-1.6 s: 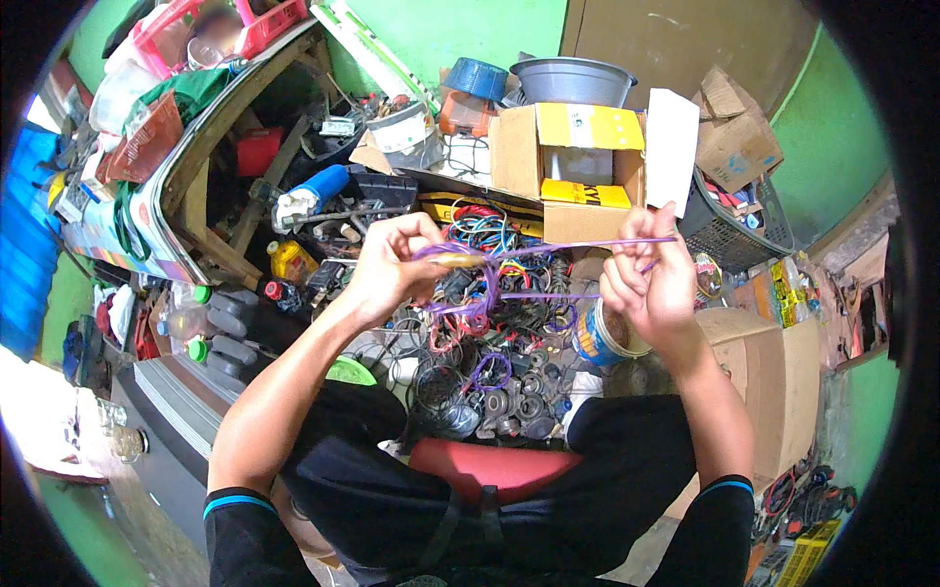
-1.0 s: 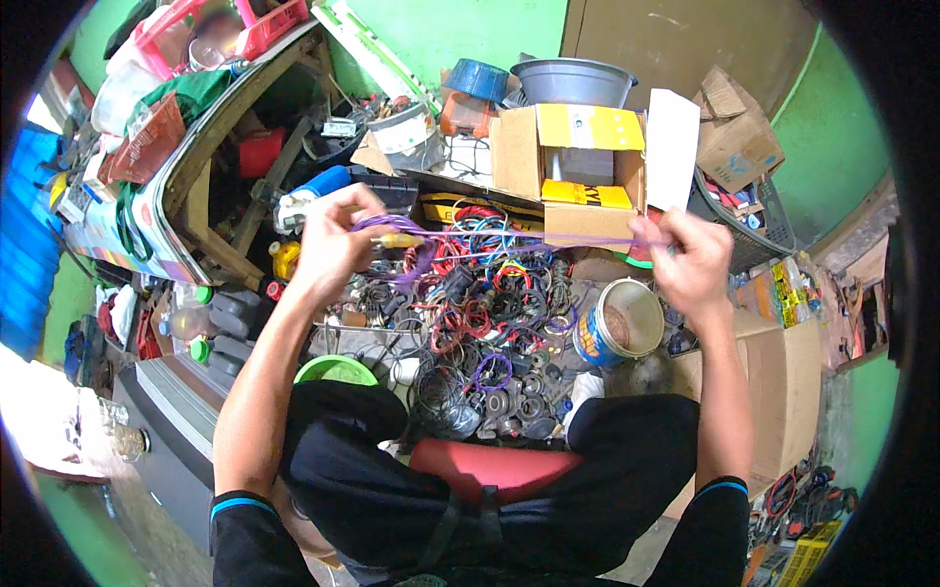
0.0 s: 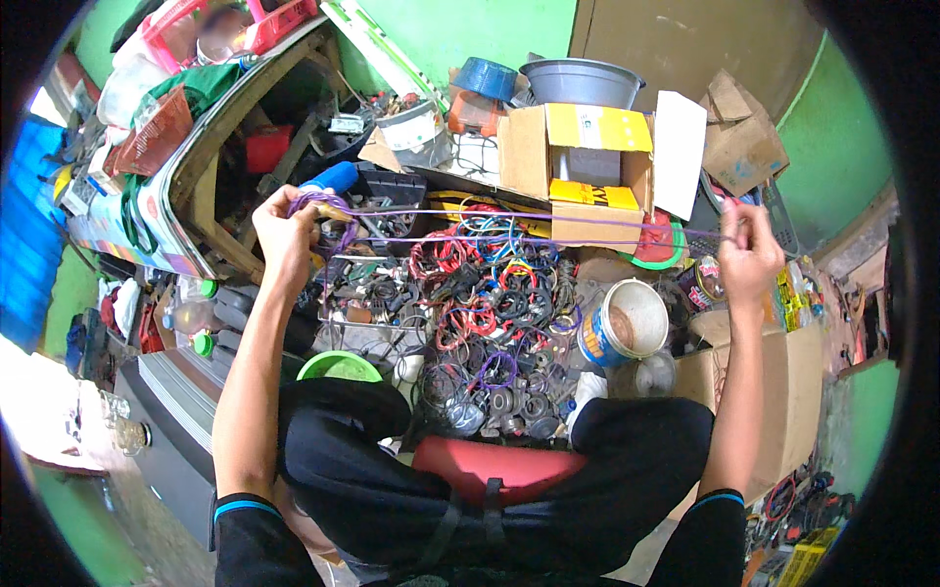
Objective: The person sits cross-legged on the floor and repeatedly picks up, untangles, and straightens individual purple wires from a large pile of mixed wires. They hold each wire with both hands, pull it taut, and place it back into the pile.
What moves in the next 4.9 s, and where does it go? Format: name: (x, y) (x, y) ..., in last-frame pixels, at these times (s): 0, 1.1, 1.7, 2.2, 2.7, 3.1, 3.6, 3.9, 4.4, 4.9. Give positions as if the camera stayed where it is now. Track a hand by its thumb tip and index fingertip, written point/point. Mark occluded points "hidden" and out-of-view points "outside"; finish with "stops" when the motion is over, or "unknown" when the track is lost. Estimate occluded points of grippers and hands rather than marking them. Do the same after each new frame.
purple cable with gold plugs: (341, 220) (416, 242) (480, 279) (487, 293) (491, 298) (391, 232) (335, 222) (457, 273) (485, 297) (491, 298)
left hand: (313, 201)/(306, 204) (419, 218)/(400, 248) (482, 256)/(459, 277) (480, 267)/(465, 283) (493, 267)/(477, 290) (373, 203)/(374, 213) (316, 198)/(319, 202) (454, 237)/(446, 256) (477, 270)/(479, 282) (484, 275)/(489, 282)
right hand: (723, 209)/(731, 219) (636, 254)/(638, 252) (514, 313)/(500, 282) (503, 337)/(479, 314) (528, 312)/(519, 305) (694, 282)/(695, 283) (719, 294)/(721, 284) (498, 300)/(484, 278) (485, 339)/(474, 322) (496, 337)/(486, 329)

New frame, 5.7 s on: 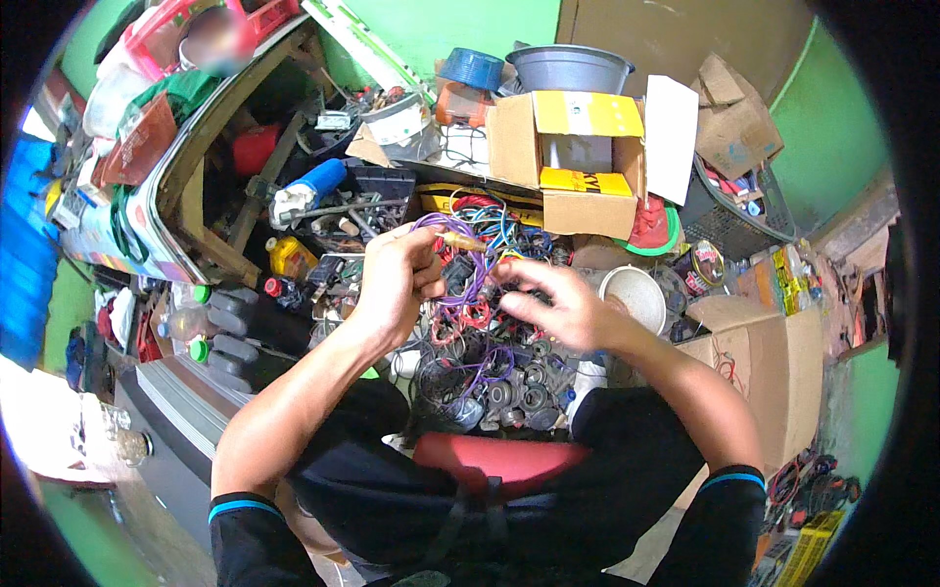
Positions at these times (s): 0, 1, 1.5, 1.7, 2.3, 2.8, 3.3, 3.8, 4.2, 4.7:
purple cable with gold plugs: (463, 264) (494, 279) (500, 310) (488, 330) (473, 267) (438, 239) (388, 227) (370, 221) (354, 201) (230, 128)
left hand: (430, 231)/(427, 245) (483, 274)/(474, 296) (479, 291)/(459, 309) (476, 294)/(450, 309) (448, 255)/(427, 271) (408, 220)/(405, 236) (373, 213)/(364, 221) (352, 200)/(338, 211) (326, 182)/(320, 194) (119, 145)/(117, 141)
right hand: (514, 295)/(504, 279) (515, 286)/(532, 291) (509, 319)/(517, 298) (528, 307)/(533, 306) (616, 209)/(615, 205) (655, 197)/(647, 213) (688, 192)/(686, 210) (755, 190)/(730, 207) (786, 209)/(772, 223) (831, 239)/(823, 237)

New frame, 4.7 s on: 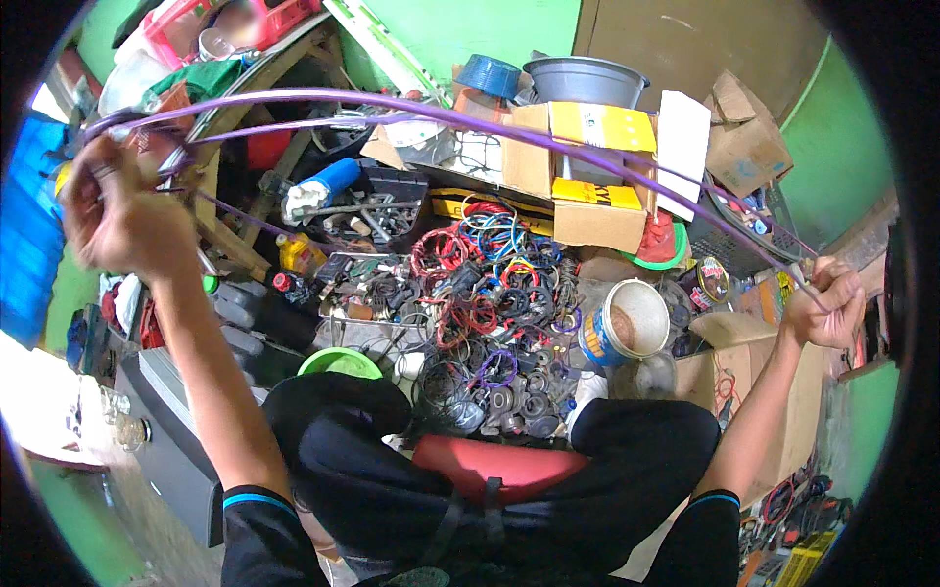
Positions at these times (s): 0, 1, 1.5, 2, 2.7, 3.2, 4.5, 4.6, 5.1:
purple cable with gold plugs: (250, 125) (217, 175) (208, 173) (263, 208) (252, 202) (306, 191) (527, 347) (503, 337) (412, 252)
left hand: (132, 135)/(130, 131) (190, 155)/(161, 152) (100, 191)/(101, 189) (255, 187)/(242, 201) (234, 191)/(216, 196) (314, 180)/(280, 181) (551, 365)/(506, 313) (530, 343)/(484, 302) (402, 240)/(367, 231)
right hand: (831, 254)/(823, 252) (824, 238)/(804, 254) (782, 223)/(784, 236) (820, 255)/(811, 256) (774, 313)/(788, 321) (710, 254)/(712, 227) (496, 370)/(477, 350) (516, 341)/(510, 329) (680, 290)/(677, 277)

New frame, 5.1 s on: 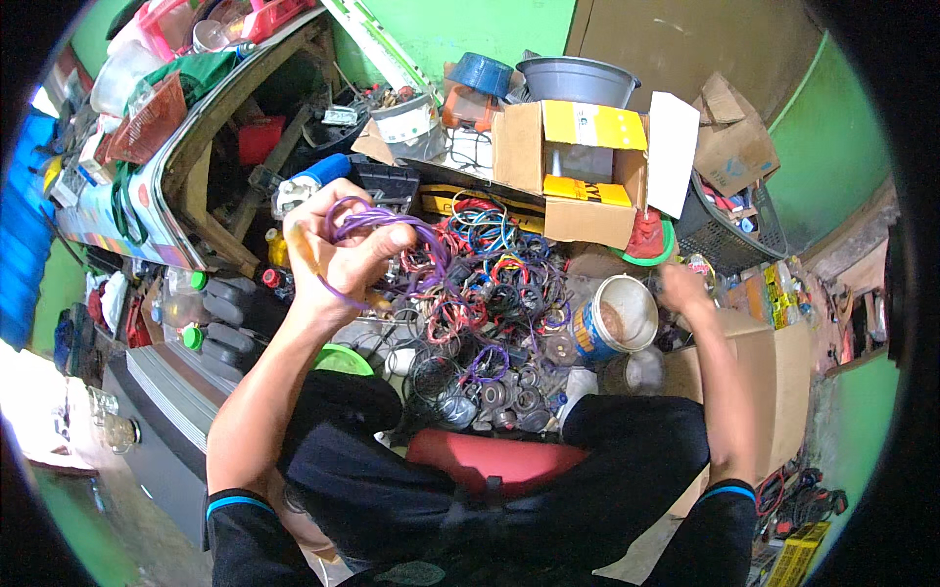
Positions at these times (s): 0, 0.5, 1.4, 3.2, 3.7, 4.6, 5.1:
purple cable with gold plugs: (408, 247) (471, 292) (483, 268) (509, 312) (474, 312) (492, 289) (489, 265)
left hand: (410, 229)/(372, 222) (490, 275)/(455, 268) (474, 237)/(456, 252) (524, 298)/(507, 306) (465, 274)/(450, 290) (465, 258)/(450, 279) (444, 220)/(439, 250)
right hand: (667, 286)/(664, 273) (477, 360)/(456, 325) (522, 299)/(513, 301) (517, 309)/(516, 294) (537, 294)/(517, 277) (598, 238)/(612, 261) (641, 231)/(633, 265)

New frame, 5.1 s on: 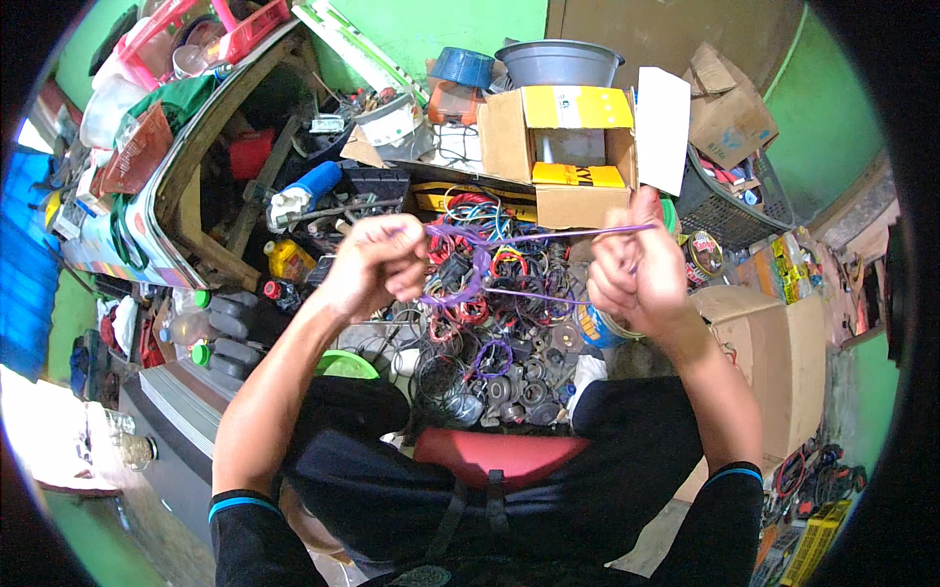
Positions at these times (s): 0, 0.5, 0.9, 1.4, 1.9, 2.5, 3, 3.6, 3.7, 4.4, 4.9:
purple cable with gold plugs: (464, 264) (368, 213) (341, 213) (307, 229) (284, 227) (257, 210) (242, 233) (279, 217) (325, 214) (442, 258) (313, 191)
left hand: (417, 222)/(416, 253) (305, 191)/(309, 208) (293, 191)/(292, 206) (268, 210)/(267, 220) (244, 212)/(246, 221) (216, 200)/(219, 211) (211, 204)/(216, 215) (246, 184)/(253, 196) (289, 176)/(291, 197) (415, 210)/(419, 230) (253, 158)/(267, 171)
right hand: (624, 214)/(619, 252) (657, 204)/(672, 223) (696, 183)/(702, 208) (746, 193)/(746, 213) (807, 198)/(788, 220) (788, 205)/(783, 222) (826, 229)/(811, 229) (705, 281)/(710, 231) (662, 247)/(664, 206) (491, 315)/(492, 306) (641, 214)/(640, 206)

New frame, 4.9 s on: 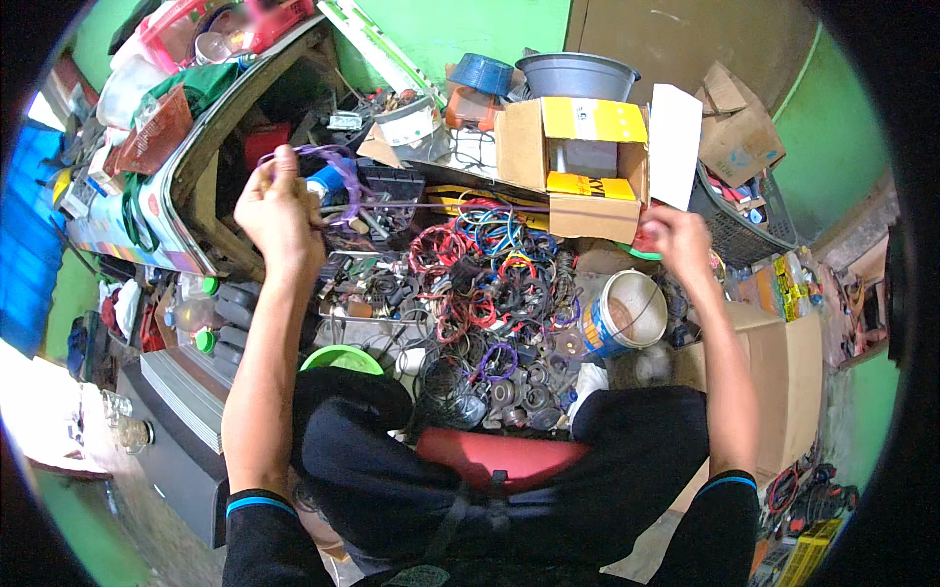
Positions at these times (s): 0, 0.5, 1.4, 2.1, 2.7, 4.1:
purple cable with gold plugs: (338, 183) (266, 211) (489, 238) (515, 277) (506, 300) (464, 244)
left hand: (281, 146)/(294, 160) (225, 189)/(231, 204) (448, 210)/(455, 219) (502, 278)/(495, 267) (496, 272)/(491, 273) (437, 213)/(436, 225)
right hand: (651, 225)/(650, 218) (756, 306)/(762, 307) (520, 296)/(517, 274) (535, 283)/(535, 275) (537, 282)/(536, 285) (607, 249)/(632, 264)

